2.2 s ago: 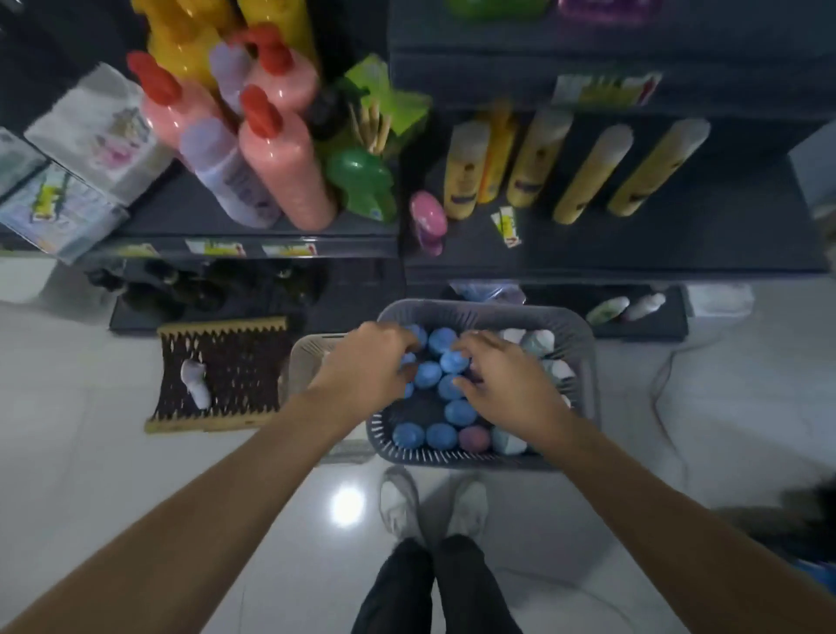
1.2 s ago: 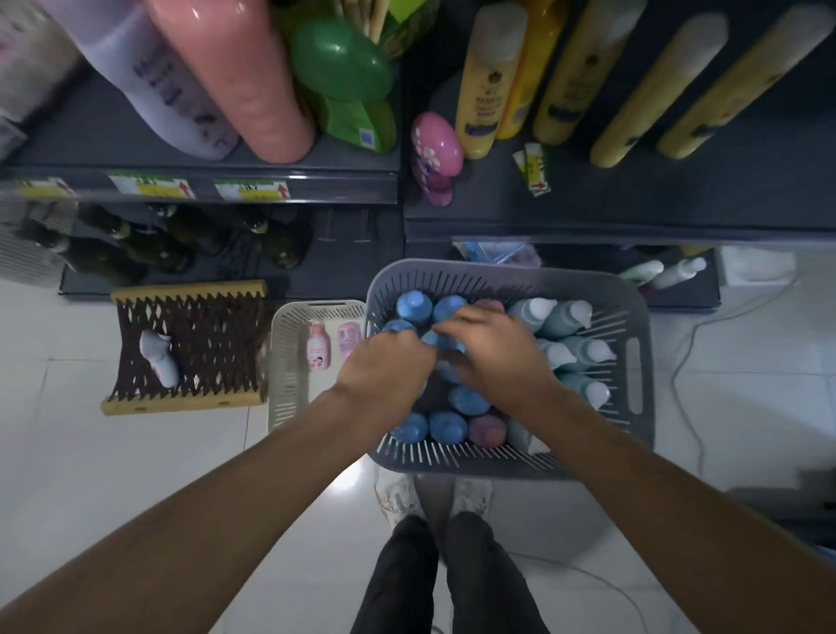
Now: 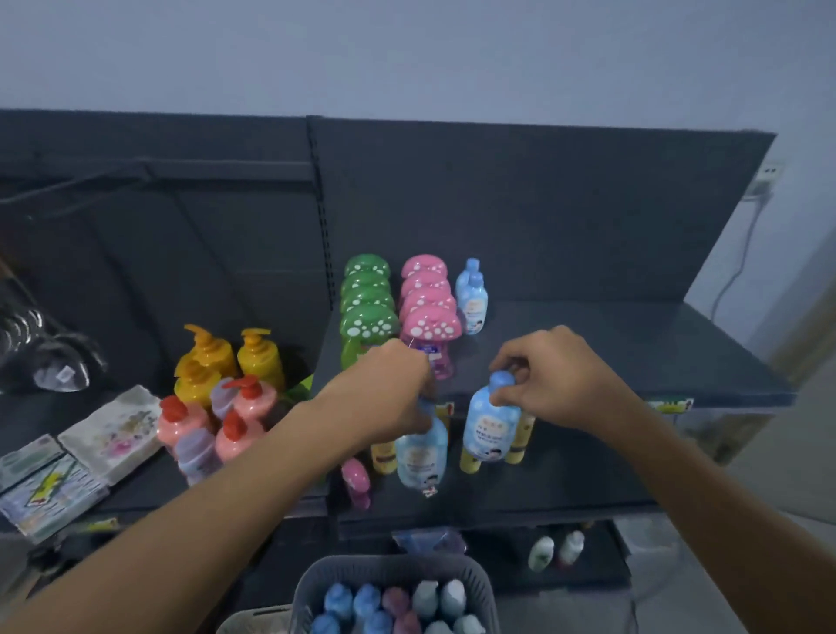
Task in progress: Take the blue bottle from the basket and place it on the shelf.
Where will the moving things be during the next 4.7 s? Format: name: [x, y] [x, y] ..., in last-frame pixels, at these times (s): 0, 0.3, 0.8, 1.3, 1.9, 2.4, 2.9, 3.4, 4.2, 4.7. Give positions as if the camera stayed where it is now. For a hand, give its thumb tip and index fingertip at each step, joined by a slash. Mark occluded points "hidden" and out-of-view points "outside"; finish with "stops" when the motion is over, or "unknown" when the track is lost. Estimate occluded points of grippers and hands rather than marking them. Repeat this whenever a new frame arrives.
small blue bottle: [422, 454] [500, 390] [505, 350] [491, 350] stops
small blue bottle: [491, 420] [532, 348] [510, 324] [492, 315] [488, 311] [487, 315] stops
small blue bottle: [338, 601] [338, 601] [338, 601] [338, 601] [338, 601] [338, 601] [338, 601] [337, 595] [334, 576] [331, 560]
small blue bottle: [367, 601] [367, 601] [367, 601] [367, 601] [367, 601] [367, 601] [367, 601] [365, 598] [366, 588] [384, 535]
left hand: [424, 416]/[428, 399] [498, 348]/[501, 342] [507, 310]/[510, 312] [495, 306]/[493, 306] [497, 302]/[494, 297] [432, 312]/[432, 300] [317, 531]/[323, 522] [320, 616]/[335, 598] [321, 599]/[333, 581] [317, 537]/[330, 506]
right hand: [493, 397]/[496, 379] [531, 334]/[530, 320] [504, 310]/[504, 302] [485, 302]/[482, 293] [486, 289]/[480, 278] [466, 305]/[465, 295] [359, 523]/[362, 501] [374, 613]/[364, 593] [382, 599]/[367, 581] [383, 519]/[376, 506]

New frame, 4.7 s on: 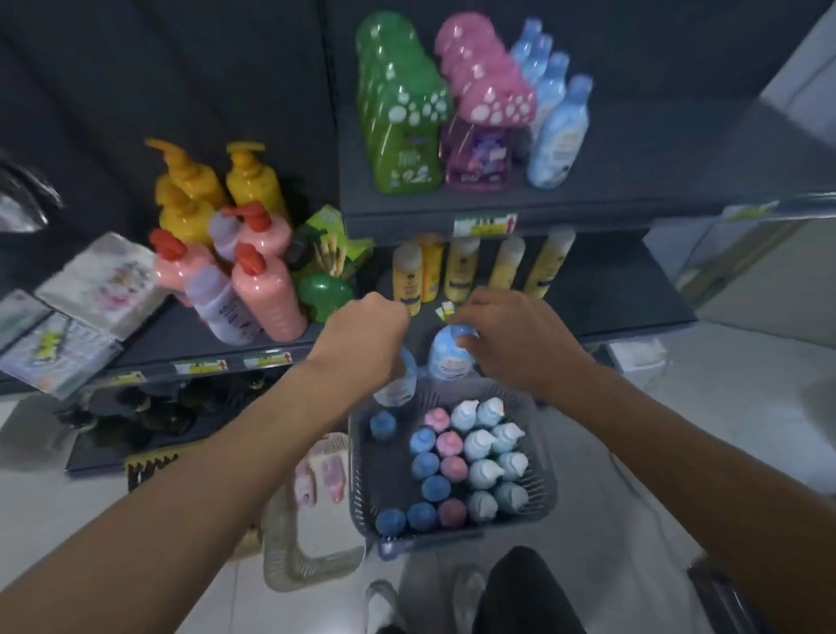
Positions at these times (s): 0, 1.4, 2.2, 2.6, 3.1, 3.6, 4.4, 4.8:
small blue bottle: [397, 380] [636, 76] [603, 77] [602, 78] [597, 73] stops
small blue bottle: [451, 354] [623, 70] [589, 60] [578, 44] stops
left hand: [390, 356]/[396, 327] [643, 31]/[638, 36] [615, 34]/[614, 36] [619, 33]/[606, 30] outside [390, 236]/[389, 219] [378, 425]/[382, 404] [384, 405]/[386, 403]
right hand: [465, 333]/[452, 322] [628, 40]/[636, 23] [596, 27]/[604, 16] outside outside [467, 240]/[469, 220] [434, 439]/[417, 427] [439, 435]/[427, 424]

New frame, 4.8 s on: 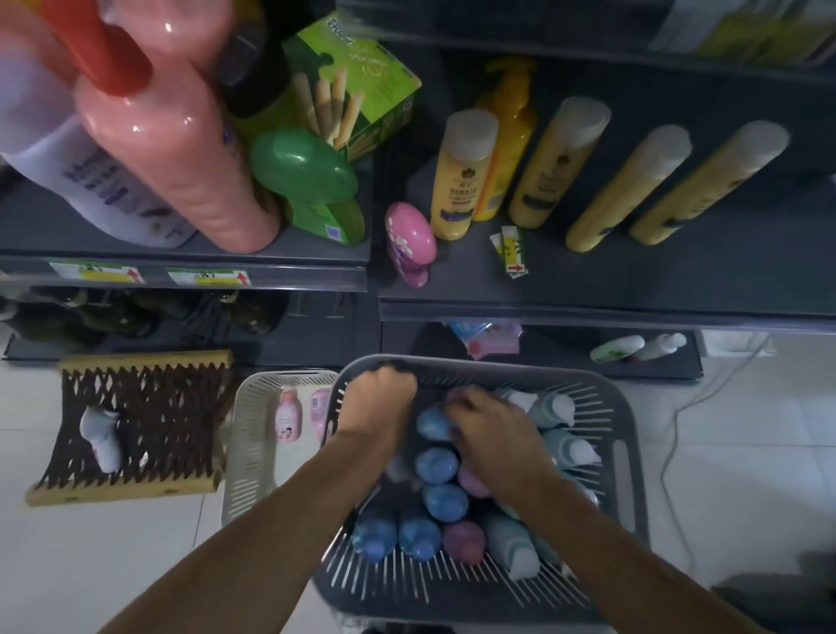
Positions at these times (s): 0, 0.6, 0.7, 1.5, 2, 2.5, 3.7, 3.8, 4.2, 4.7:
small blue bottle: hidden [441, 533] outside hidden hidden outside outside stops
small blue bottle: [436, 422] [788, 608] hidden hidden hidden outside hidden hidden outside outside
left hand: [389, 390]/[394, 383] [408, 373]/[450, 310] [464, 353]/[515, 250] unknown
right hand: [467, 451]/[452, 428] [747, 443]/[798, 401] unknown

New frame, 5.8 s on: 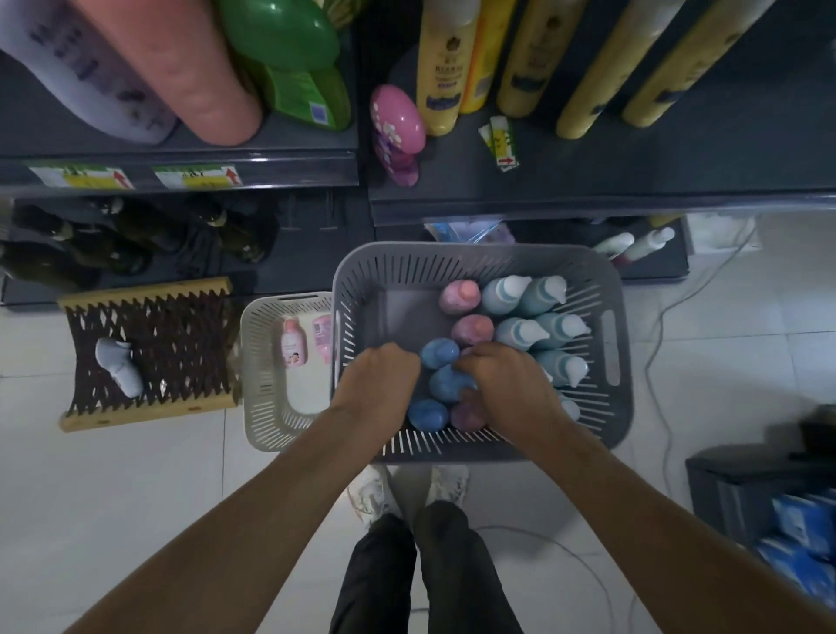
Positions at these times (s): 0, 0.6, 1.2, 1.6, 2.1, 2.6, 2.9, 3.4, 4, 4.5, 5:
small blue bottle: hidden [425, 355] hidden hidden hidden hidden outside outside outside stops
small blue bottle: [449, 383] [635, 315] hidden hidden hidden outside outside outside outside stops
left hand: [398, 383]/[395, 372] [464, 332]/[473, 235] unknown
right hand: [471, 413]/[463, 381] [691, 257]/[650, 223] unknown

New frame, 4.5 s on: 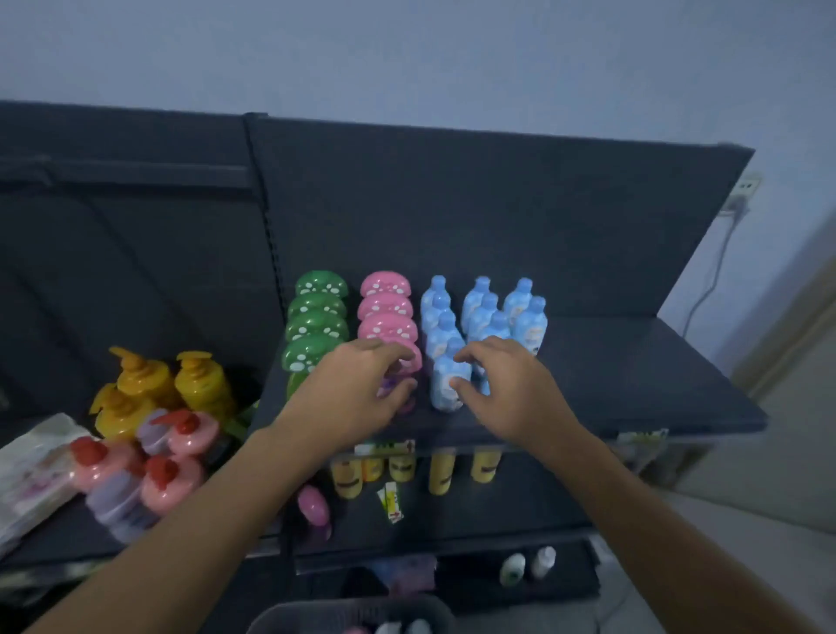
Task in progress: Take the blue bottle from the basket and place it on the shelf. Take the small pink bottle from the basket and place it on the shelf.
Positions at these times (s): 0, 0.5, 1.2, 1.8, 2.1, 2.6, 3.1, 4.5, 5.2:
small blue bottle: outside outside outside outside outside outside [562, 434] [550, 388] [550, 388]
small blue bottle: outside outside outside outside outside [453, 580] [589, 391] [551, 350] [551, 350]
left hand: [413, 381]/[413, 357] outside outside outside outside [373, 605]/[388, 556] [572, 399]/[567, 395] [532, 349]/[527, 339] [302, 574]/[305, 545]
right hand: [455, 375]/[458, 357] outside outside outside outside/[330, 624] [465, 558]/[465, 521] [594, 375]/[587, 359] [548, 331]/[545, 317] [361, 566]/[369, 533]

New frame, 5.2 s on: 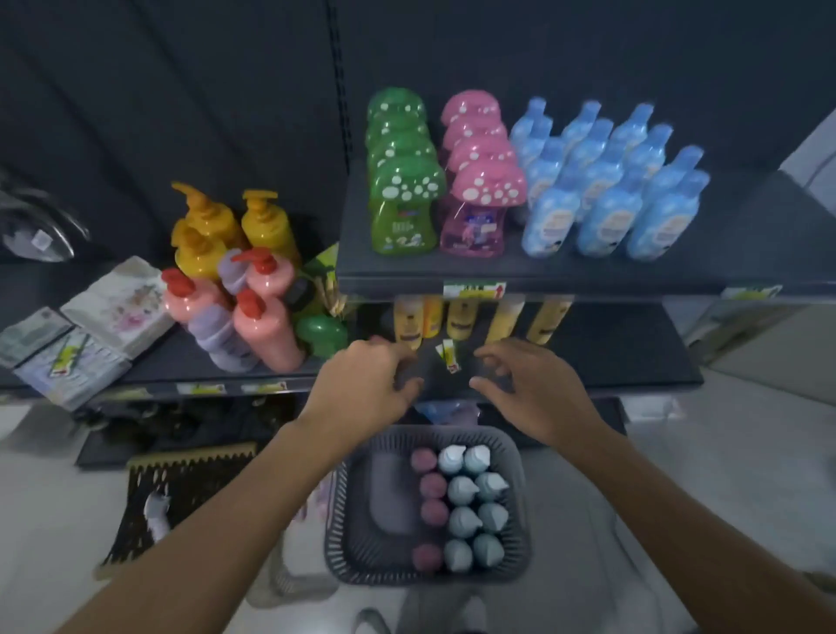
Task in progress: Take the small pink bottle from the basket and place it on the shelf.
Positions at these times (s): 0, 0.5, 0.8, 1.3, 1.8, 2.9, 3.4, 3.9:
small pink bottle: [423, 460] [423, 460] [419, 462] [417, 460] [449, 421] outside [761, 141] [728, 132]
small pink bottle: [432, 485] [432, 485] [435, 491] [419, 486] [400, 440] [830, 201] [768, 166] [743, 156]
left hand: [422, 381]/[416, 361] [425, 487]/[427, 475] [436, 497]/[438, 489] [422, 485]/[417, 484] [404, 427]/[391, 417] outside/[821, 165] [766, 145]/[752, 146] [728, 142]/[717, 137]
right hand: [471, 381]/[475, 356] [433, 458]/[430, 444] [432, 491]/[427, 466] [421, 463]/[428, 459] [461, 403]/[464, 404] outside [759, 117]/[749, 117] [708, 118]/[703, 118]

